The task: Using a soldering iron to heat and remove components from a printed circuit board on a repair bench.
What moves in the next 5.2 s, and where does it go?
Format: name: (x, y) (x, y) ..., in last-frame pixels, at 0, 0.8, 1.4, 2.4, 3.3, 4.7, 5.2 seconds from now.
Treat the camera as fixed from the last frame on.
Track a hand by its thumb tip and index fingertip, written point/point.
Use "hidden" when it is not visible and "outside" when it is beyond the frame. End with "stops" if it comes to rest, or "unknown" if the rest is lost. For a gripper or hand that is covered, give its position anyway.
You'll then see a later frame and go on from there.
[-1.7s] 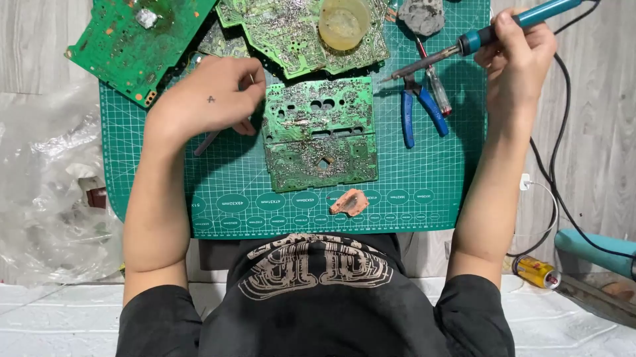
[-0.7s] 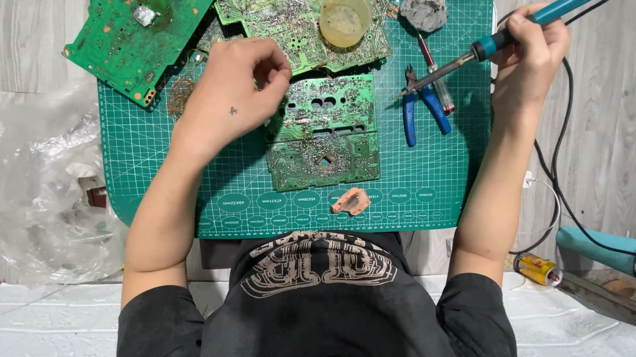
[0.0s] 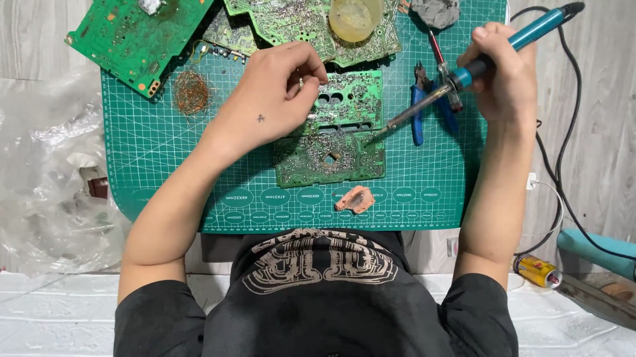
teal and black soldering iron: (471, 71) (476, 73) (467, 70) (432, 83) (431, 83) (420, 98) (416, 96)
left hand: (313, 79)/(321, 87) (334, 86)/(331, 92) (307, 74)/(301, 81) (299, 86)/(290, 96) (288, 76)/(273, 89) (279, 116)/(282, 126) (283, 115)/(282, 121)
right hand: (475, 31)/(478, 58) (482, 31)/(494, 60) (478, 29)/(489, 60) (443, 48)/(447, 72) (443, 47)/(447, 70) (422, 62)/(429, 85) (420, 63)/(427, 81)

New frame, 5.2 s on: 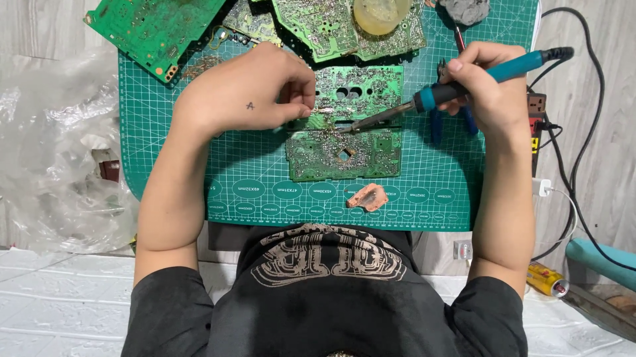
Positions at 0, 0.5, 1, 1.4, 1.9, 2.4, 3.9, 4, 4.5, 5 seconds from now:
left hand: (302, 108)/(301, 114) (283, 101)/(288, 113) (281, 99)/(287, 108) (286, 107)/(286, 113) (283, 98)/(287, 107) (292, 93)/(289, 109) (308, 98)/(301, 106) (308, 102)/(305, 112) (312, 102)/(300, 113) (310, 109)/(300, 116)
right hand: (445, 60)/(452, 80) (430, 66)/(436, 85) (431, 66)/(437, 84) (433, 68)/(440, 86) (441, 66)/(447, 84) (444, 68)/(451, 85) (444, 74)/(450, 91) (443, 75)/(450, 92) (446, 74)/(451, 91) (441, 70)/(448, 89)

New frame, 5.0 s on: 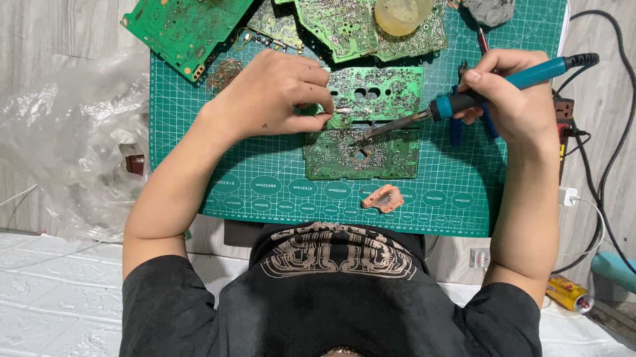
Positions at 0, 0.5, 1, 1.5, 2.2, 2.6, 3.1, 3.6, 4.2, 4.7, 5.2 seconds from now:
teal and black soldering iron: (456, 104) (448, 102) (447, 99) (446, 100) (447, 100) (447, 100) (447, 100) (448, 100) (449, 100) (454, 100) (495, 84)
right hand: (463, 70)/(469, 89) (455, 70)/(460, 89) (454, 69)/(460, 88) (451, 71)/(458, 88) (452, 72)/(459, 88) (452, 71)/(458, 88) (452, 71)/(458, 88) (454, 72)/(462, 87) (456, 71)/(461, 88) (462, 70)/(469, 84) (520, 39)/(508, 66)

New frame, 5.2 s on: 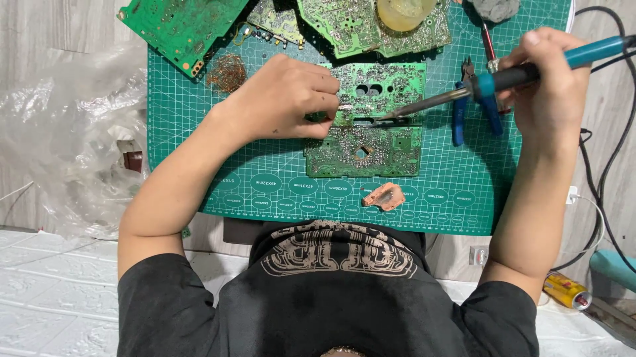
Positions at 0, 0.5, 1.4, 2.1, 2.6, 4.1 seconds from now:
teal and black soldering iron: (499, 81) (515, 76) (517, 78) (517, 80) stops
left hand: (329, 115)/(313, 117) (329, 115)/(313, 117) (329, 113)/(314, 117) (333, 102)/(326, 100) (332, 92)/(325, 95) (359, 91)/(342, 89)
right hand: (525, 35)/(512, 63) (553, 28)/(534, 56) (553, 28)/(532, 60) (552, 29)/(534, 60) (552, 28)/(534, 58) (544, 32)/(536, 61)

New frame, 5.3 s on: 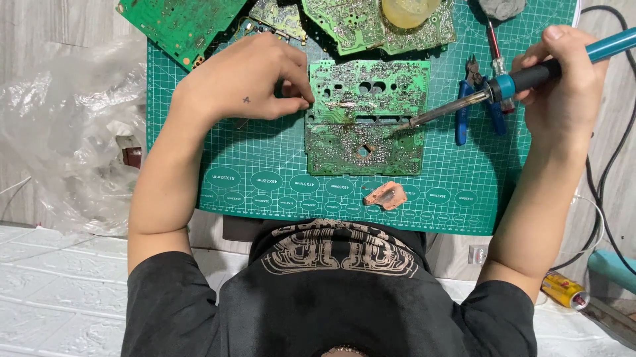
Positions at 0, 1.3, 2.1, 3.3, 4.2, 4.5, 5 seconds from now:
teal and black soldering iron: (517, 82) (514, 84) (514, 85) (492, 101) (451, 129) (449, 126) (481, 122)
left hand: (300, 100)/(306, 107) (300, 109)/(313, 109) (300, 92)/(318, 100) (327, 81)/(327, 77) (318, 89)/(314, 97) (318, 106)/(320, 115) (328, 139)/(329, 140)
right hand: (548, 31)/(537, 64) (543, 34)/(529, 65) (542, 35)/(528, 65) (513, 42)/(501, 82) (459, 96)/(461, 108) (455, 94)/(459, 106) (497, 85)/(496, 100)

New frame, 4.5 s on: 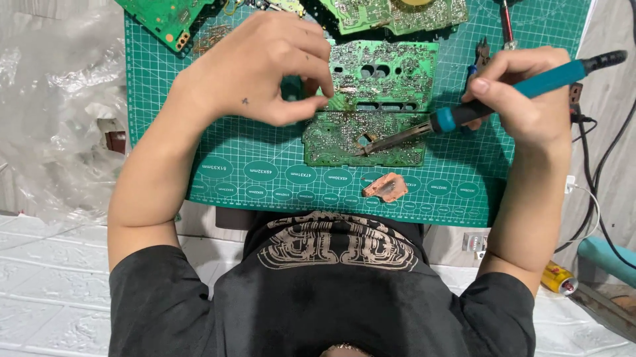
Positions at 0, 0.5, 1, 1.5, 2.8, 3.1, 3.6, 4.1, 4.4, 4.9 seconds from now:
teal and black soldering iron: (459, 115) (492, 111) (487, 105) (520, 77) (445, 105) (444, 103) (446, 104) (447, 102) (443, 102) (495, 72)
left hand: (319, 92)/(321, 102) (329, 128)/(330, 129) (329, 82)/(316, 90) (316, 61)/(308, 58) (314, 49)/(305, 48) (314, 50)/(304, 50) (316, 53)/(302, 52) (316, 50)/(303, 51) (317, 52)/(305, 49) (293, 88)/(289, 87)
right hand: (468, 81)/(470, 93) (513, 70)/(510, 87) (500, 62)/(501, 82) (588, 9)/(536, 54) (469, 85)/(460, 88) (465, 80)/(454, 88) (470, 80)/(461, 87) (470, 78)/(461, 83) (462, 80)/(453, 85) (540, 33)/(526, 61)

